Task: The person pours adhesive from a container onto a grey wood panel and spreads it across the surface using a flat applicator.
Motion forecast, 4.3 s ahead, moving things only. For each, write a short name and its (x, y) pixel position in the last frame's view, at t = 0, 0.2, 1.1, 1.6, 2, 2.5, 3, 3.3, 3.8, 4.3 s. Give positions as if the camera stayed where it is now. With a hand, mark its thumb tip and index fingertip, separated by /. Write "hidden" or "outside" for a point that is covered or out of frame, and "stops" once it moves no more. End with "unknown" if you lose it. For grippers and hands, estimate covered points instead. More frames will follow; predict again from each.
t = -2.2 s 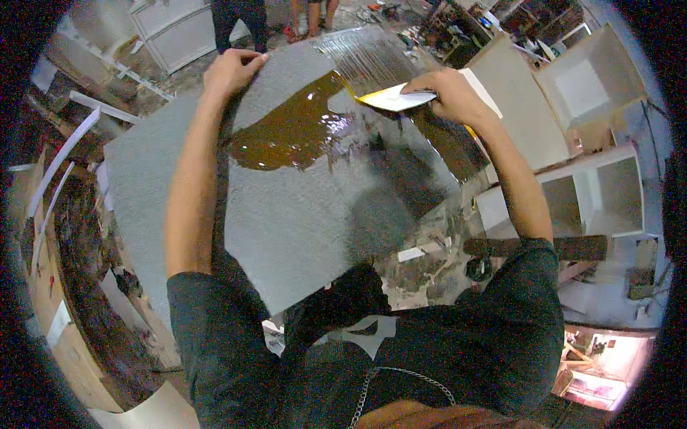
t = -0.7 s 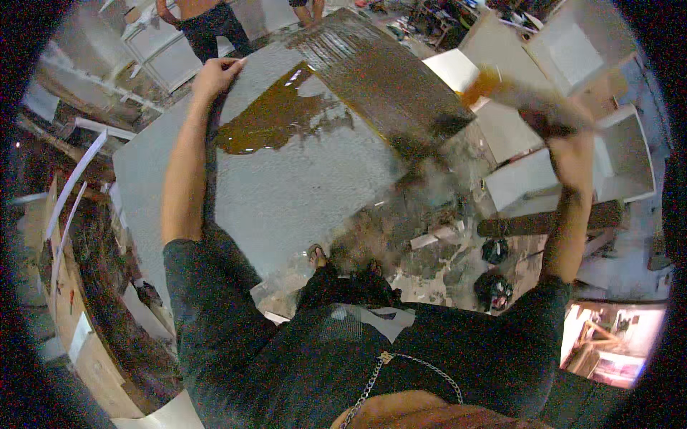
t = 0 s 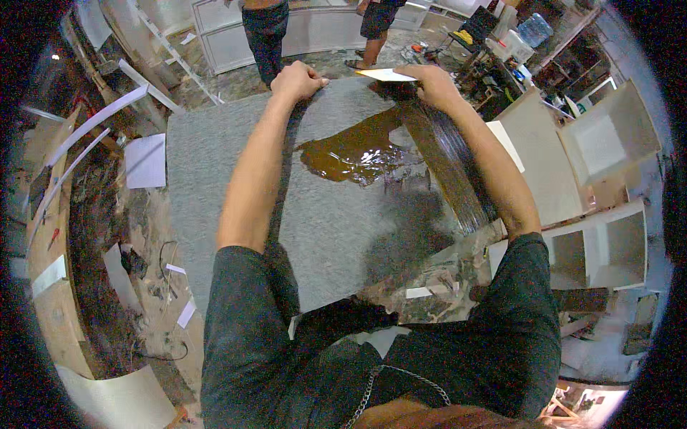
white flat glue spreader: (386, 75) (385, 82) (384, 92) (380, 85) (378, 103) (393, 75) (397, 107) (428, 161) (459, 253) (501, 156)
grey wood panel: (327, 182) (327, 183) (329, 183) (331, 180) (329, 180) (329, 182) (327, 178) (322, 174) stops
left hand: (326, 84)/(317, 82) (328, 84)/(319, 81) (329, 84)/(317, 83) (327, 84)/(319, 82) (328, 85)/(319, 84) (329, 84)/(320, 83) (326, 83)/(317, 81) (326, 82)/(315, 81) (309, 75)/(298, 80) (310, 73)/(300, 70)
right hand: (421, 85)/(399, 70) (419, 92)/(396, 76) (413, 99)/(393, 85) (410, 96)/(391, 81) (415, 110)/(390, 93) (422, 90)/(407, 76) (431, 117)/(414, 106) (467, 170)/(447, 156) (487, 259)/(472, 247) (532, 200)/(516, 165)

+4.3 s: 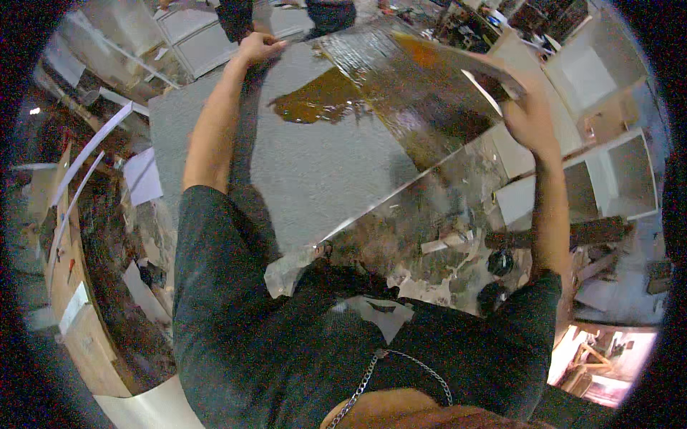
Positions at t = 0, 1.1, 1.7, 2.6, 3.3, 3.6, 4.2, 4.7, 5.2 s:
white flat glue spreader: (456, 62) (329, 63) (329, 49) (325, 50) (344, 40) (338, 43) (392, 107) (448, 209) (372, 11)
grey wood panel: (317, 129) (338, 131) (339, 132) (338, 131) (340, 130) (337, 131) (331, 131) (337, 120) (326, 121)
left hand: (295, 43)/(287, 44) (290, 58)/(287, 57) stops
right hand: (500, 99)/(471, 66) (365, 62)/(339, 50) (360, 51)/(341, 43) (354, 53)/(336, 45) (374, 47)/(358, 35) (371, 49)/(355, 39) (433, 110)/(408, 98) (484, 208)/(465, 192) (434, 44)/(419, 24)

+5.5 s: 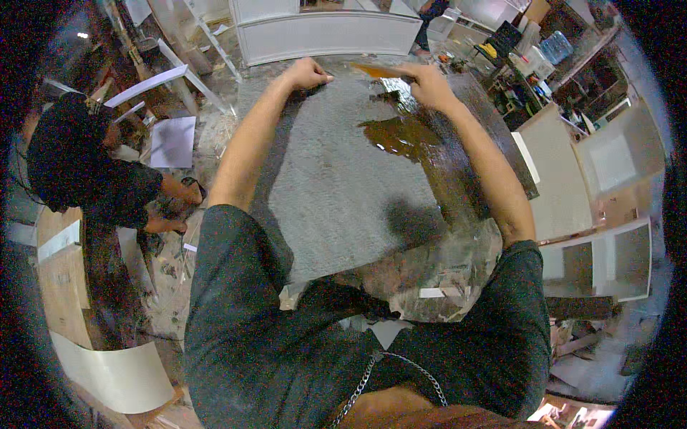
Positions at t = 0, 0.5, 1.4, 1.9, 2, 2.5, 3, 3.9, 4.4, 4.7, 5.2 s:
white flat glue spreader: (383, 72) (367, 96) (381, 89) (379, 97) (396, 111) (444, 223) (518, 209) (346, 82) (370, 78) (365, 85) (366, 83)
grey wood panel: (392, 159) (393, 162) (394, 165) (388, 170) (393, 168) (377, 157) (385, 157) (391, 158) (403, 162) stops
left hand: (332, 82)/(323, 81) (333, 84)/(326, 82) (333, 87)/(328, 83) (329, 87)/(322, 85) (335, 86)/(327, 85) (320, 74)/(310, 72) (334, 76)/(321, 70) (309, 85)/(308, 76) (320, 86)/(320, 78) stops
right hand: (411, 83)/(392, 68) (398, 108)/(385, 96) (410, 97)/(396, 86) (422, 106)/(404, 96) (434, 118)/(418, 109) (482, 227)/(461, 214) (536, 238)/(530, 219) (380, 94)/(364, 79) (403, 91)/(387, 78) (392, 94)/(378, 83) (398, 94)/(381, 80)

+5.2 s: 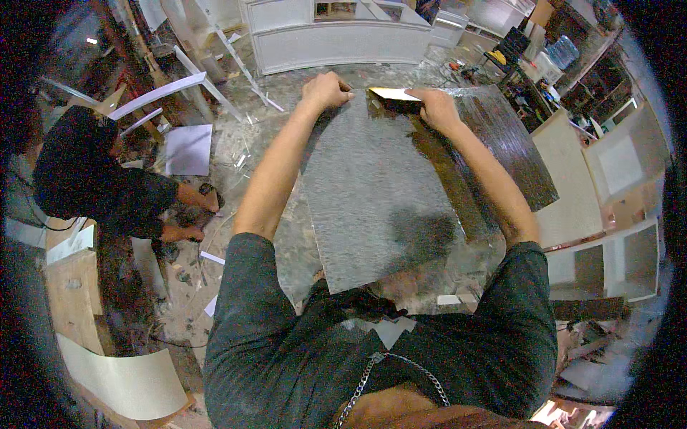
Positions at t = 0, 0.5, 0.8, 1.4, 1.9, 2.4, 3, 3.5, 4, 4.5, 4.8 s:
white flat glue spreader: (395, 94) (393, 142) (421, 97) (422, 121) (470, 222) (489, 279) (433, 92) (386, 88) (395, 101) (398, 174) (410, 105)
grey wood panel: (432, 169) (434, 172) (434, 171) (433, 179) (414, 175) (417, 171) (437, 168) (444, 166) stops
left hand: (350, 98)/(347, 90) (351, 98)/(347, 89) (351, 99)/(346, 90) (352, 99)/(349, 91) (338, 92)/(333, 87) (342, 90)/(337, 84) (358, 93)/(349, 82) (345, 99)/(343, 91) stops
right hand: (425, 105)/(409, 92) (428, 142)/(409, 129) (446, 108)/(431, 93) (457, 131)/(440, 119) (505, 227)/(485, 214) (509, 293)/(502, 280) (464, 118)/(454, 98) (418, 100)/(401, 85) (424, 112)/(406, 97) (434, 180)/(410, 163) (445, 122)/(424, 103)

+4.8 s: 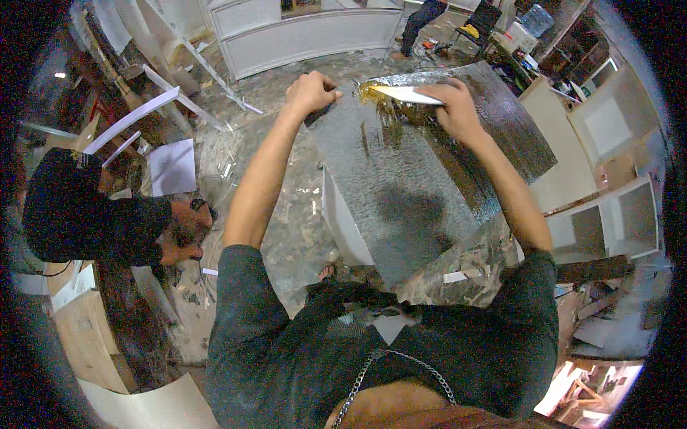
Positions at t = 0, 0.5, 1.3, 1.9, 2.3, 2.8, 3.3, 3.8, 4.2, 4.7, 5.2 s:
white flat glue spreader: (408, 94) (395, 84) (478, 219) (536, 243) (567, 153) (563, 124) (554, 118) (553, 131) (550, 128) (552, 138) (546, 130)
grey wood panel: (445, 156) (447, 158) (420, 157) (420, 152) (407, 144) (457, 162) (441, 157) (436, 157) (437, 158) (441, 163) (428, 155)
left hand: (341, 96)/(335, 87) (343, 97)/(337, 89) (317, 90)/(310, 83) (317, 93)/(307, 82) (276, 82)/(263, 54) (265, 145)/(258, 124) (255, 127)/(257, 116) (252, 133)/(259, 130) (269, 129)/(274, 123) (253, 151)/(259, 142) (256, 146)/(263, 137)
right hand: (444, 109)/(422, 92) (429, 94)/(411, 82) (514, 222)/(492, 212) (543, 254)/(545, 244) (576, 164)/(574, 151) (569, 129)/(562, 118) (557, 126)/(550, 116) (554, 136)/(549, 125) (546, 146)/(546, 131) (549, 145)/(543, 137) (547, 137)/(540, 125)

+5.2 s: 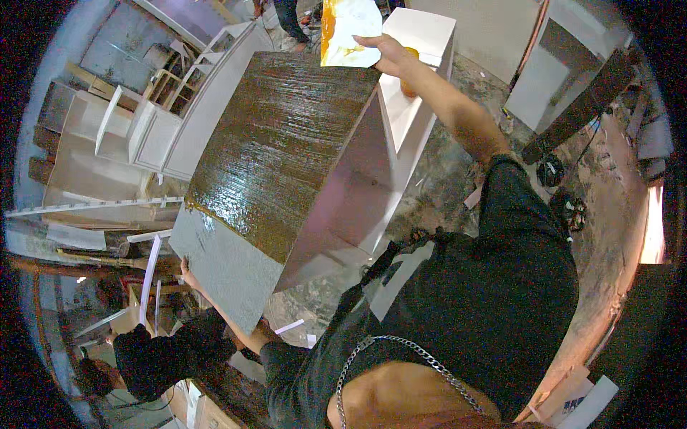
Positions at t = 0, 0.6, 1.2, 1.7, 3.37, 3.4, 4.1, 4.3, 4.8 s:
white flat glue spreader: (351, 32) (380, 22) (262, 7) (179, 184) (198, 175) (199, 175) (215, 165) (219, 166) (214, 169)
grey wood panel: (268, 177) (273, 166) (262, 171) (243, 190) (271, 166) (269, 167) (287, 155) (281, 154) (281, 151)
left hand: (195, 254)/(195, 246) (197, 252)/(197, 244) (192, 241)/(198, 232) (197, 240)/(203, 228) (214, 203)/(186, 205) (212, 203)/(184, 205) (206, 193)/(195, 188) stops
right hand: (354, 38)/(346, 33) (380, 29)/(371, 28) (269, 18)/(273, 12) (189, 171)/(181, 175) (225, 165)/(205, 173) (225, 163)/(205, 172) (233, 145)/(214, 156) (233, 147)/(215, 157) (228, 151)/(212, 159)

